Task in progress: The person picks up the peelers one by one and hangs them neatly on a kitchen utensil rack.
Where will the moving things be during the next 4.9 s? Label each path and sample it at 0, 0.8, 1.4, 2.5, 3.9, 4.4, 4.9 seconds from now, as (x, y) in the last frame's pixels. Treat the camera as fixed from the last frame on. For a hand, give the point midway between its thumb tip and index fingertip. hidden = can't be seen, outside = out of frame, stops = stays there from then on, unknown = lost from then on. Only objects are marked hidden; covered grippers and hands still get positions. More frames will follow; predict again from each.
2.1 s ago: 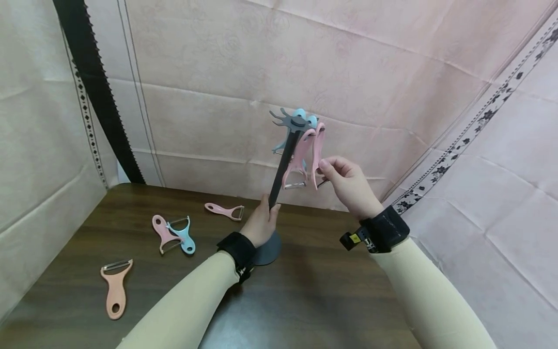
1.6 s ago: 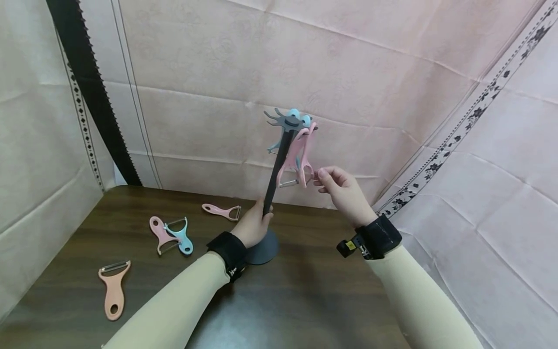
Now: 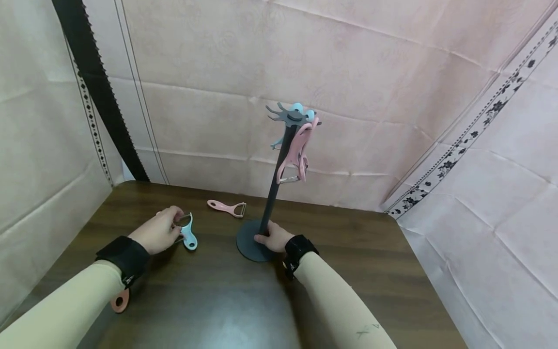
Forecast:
pink peeler: hidden (167, 228) (170, 225) (178, 218) (173, 204) (216, 175) (240, 153)
left hand: (181, 222) (158, 230) (167, 235) (167, 229) (165, 212) (209, 185) (237, 163)

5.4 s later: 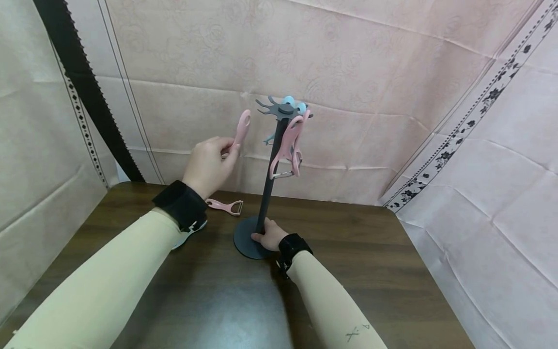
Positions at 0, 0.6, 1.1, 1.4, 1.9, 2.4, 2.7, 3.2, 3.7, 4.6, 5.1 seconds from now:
pink peeler: (240, 135) (252, 127) (257, 121) (259, 118) (262, 122) (266, 126) stops
left hand: (236, 145) (251, 140) (256, 135) (258, 133) (259, 134) (254, 147) (239, 173) (227, 204) (228, 207) (222, 218) (222, 218)

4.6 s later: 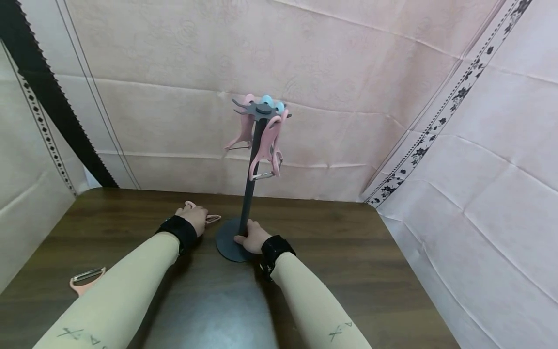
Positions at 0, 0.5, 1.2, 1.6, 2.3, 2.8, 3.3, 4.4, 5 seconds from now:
pink peeler: (202, 213) (197, 206) (204, 215) (205, 217) (205, 218) (197, 215) (187, 161) (215, 129) (217, 118)
left hand: (203, 222) (203, 222) (194, 218) (195, 220) (196, 222) (193, 217) (186, 168) (209, 140) (214, 132)

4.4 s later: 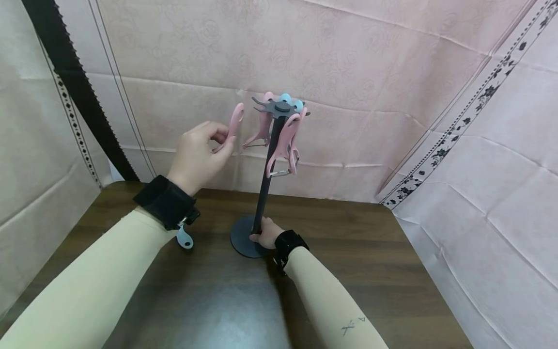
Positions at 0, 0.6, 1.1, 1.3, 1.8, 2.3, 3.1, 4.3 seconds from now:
pink peeler: (234, 126) (235, 115) (242, 115) (244, 114) (247, 115) (250, 117) (256, 128) (256, 128)
left hand: (228, 137) (233, 129) (240, 127) (244, 126) (247, 129) (247, 129) (228, 146) (178, 228)

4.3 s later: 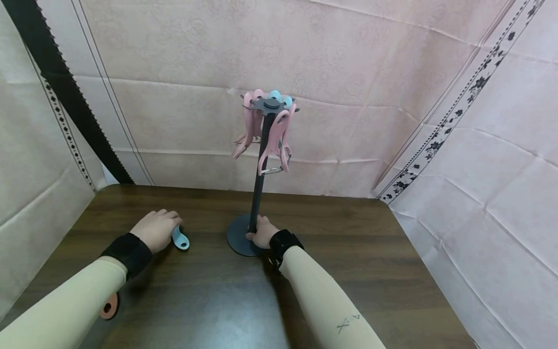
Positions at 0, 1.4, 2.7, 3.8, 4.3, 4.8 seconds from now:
light blue peeler: (178, 236) (182, 233) (189, 234) (203, 170) (213, 144) (230, 132)
left hand: (173, 229) (172, 236) (184, 236) (198, 174) (211, 148) (227, 138)

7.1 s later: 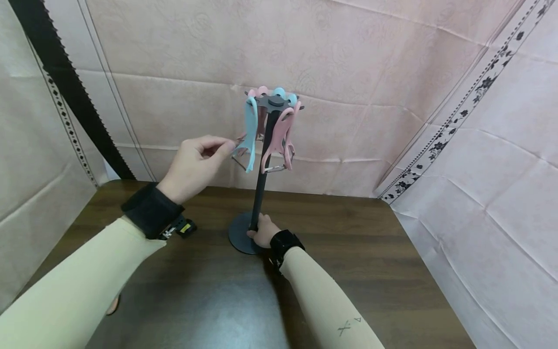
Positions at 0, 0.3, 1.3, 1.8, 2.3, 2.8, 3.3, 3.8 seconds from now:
orange peeler: (114, 305) (114, 305) (114, 305) (114, 305) (118, 292) (118, 294) (131, 291) (141, 283)
left hand: (231, 146) (209, 185) (139, 253) (126, 260) (114, 264) (116, 266) (126, 268) (133, 270)

